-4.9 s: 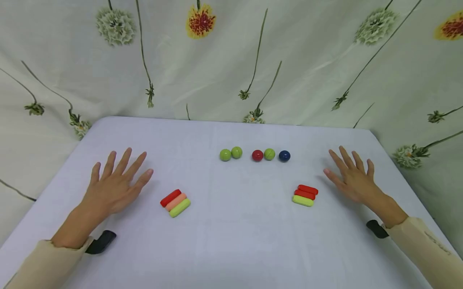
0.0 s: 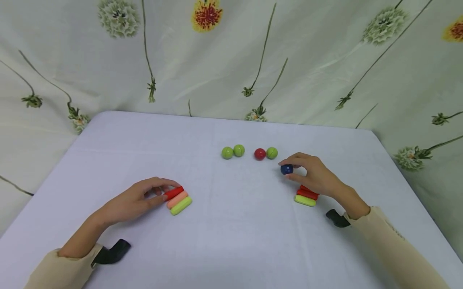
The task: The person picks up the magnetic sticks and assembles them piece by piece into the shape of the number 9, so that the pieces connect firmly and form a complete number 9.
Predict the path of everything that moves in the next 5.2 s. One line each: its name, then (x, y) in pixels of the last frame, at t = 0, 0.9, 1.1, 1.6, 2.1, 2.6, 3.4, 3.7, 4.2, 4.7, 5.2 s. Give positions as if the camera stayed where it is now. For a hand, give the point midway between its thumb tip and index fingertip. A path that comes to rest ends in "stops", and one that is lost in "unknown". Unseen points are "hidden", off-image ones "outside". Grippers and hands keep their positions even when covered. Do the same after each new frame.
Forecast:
dark blue magnetic ball: (287, 169) (272, 186) (272, 189) stops
red magnetic stick: (174, 193) (173, 193) (174, 193) (174, 193) (174, 192) (173, 190) (195, 179) (212, 181) (237, 183) (254, 187) (258, 190)
left hand: (164, 192) (163, 191) (163, 192) (166, 192) (165, 193) (162, 190) (184, 182) (200, 181) (226, 184) (243, 188) (247, 190)
right hand: (274, 172) (258, 189) (258, 193) (259, 193) stops

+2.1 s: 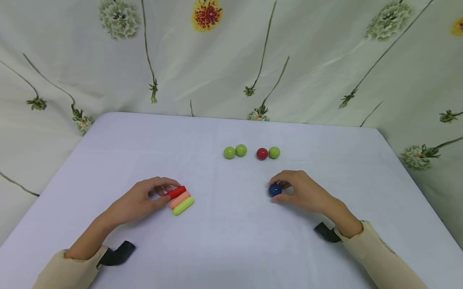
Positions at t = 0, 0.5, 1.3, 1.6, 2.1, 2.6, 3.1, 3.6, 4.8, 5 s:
red magnetic stick: (176, 193) (174, 190) (197, 180) (213, 181) (239, 183) (256, 187) (260, 190) stops
left hand: (166, 193) (164, 190) (185, 182) (201, 181) (228, 184) (244, 188) (248, 190) (249, 189) (237, 169) (231, 161)

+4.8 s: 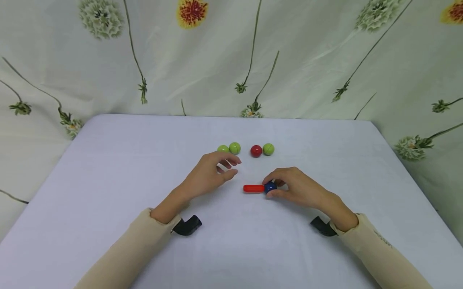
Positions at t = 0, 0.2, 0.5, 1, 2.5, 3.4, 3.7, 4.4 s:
green magnetic ball: (223, 150) (223, 150) (223, 150) (223, 150) (223, 152) (226, 161) (229, 171) (234, 185)
left hand: (230, 168) (223, 159) (215, 149) (214, 149) (214, 153) (219, 162) (221, 172) (227, 185)

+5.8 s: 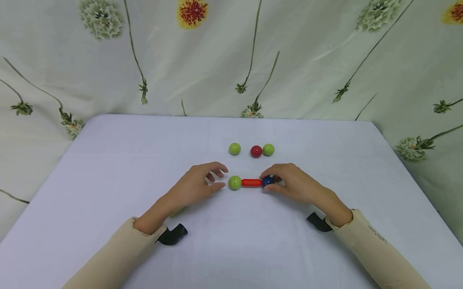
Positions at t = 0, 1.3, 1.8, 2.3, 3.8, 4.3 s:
peach magnetic stick: (174, 200) (174, 200) (171, 199) (169, 193) (232, 204) (233, 202)
left hand: (216, 179) (170, 199) (170, 199) (169, 192) (230, 198) (231, 196)

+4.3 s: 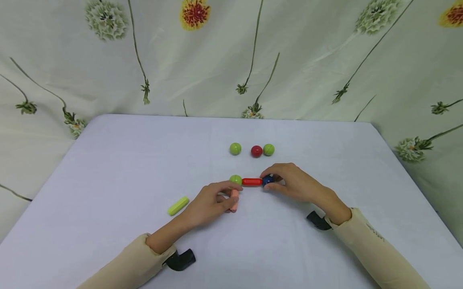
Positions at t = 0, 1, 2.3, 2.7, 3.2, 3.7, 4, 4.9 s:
green magnetic ball: (268, 149) (268, 149) (268, 149) (268, 150) (270, 150) (274, 147) (273, 149) (253, 185)
left hand: (231, 195) (227, 186) stops
right hand: (254, 184) (253, 182) (260, 145) (259, 148) (260, 150) (263, 147) (262, 149) (242, 186)

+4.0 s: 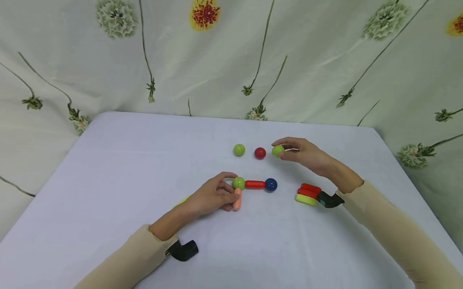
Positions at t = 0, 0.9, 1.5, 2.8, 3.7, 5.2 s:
green magnetic ball: (278, 151) (259, 187) (245, 219) (239, 217) stops
left hand: (229, 187) (229, 186) (230, 186) (230, 185) (229, 185) (233, 201)
right hand: (267, 151) (247, 187) (235, 219) (229, 215) (259, 202) (291, 201)

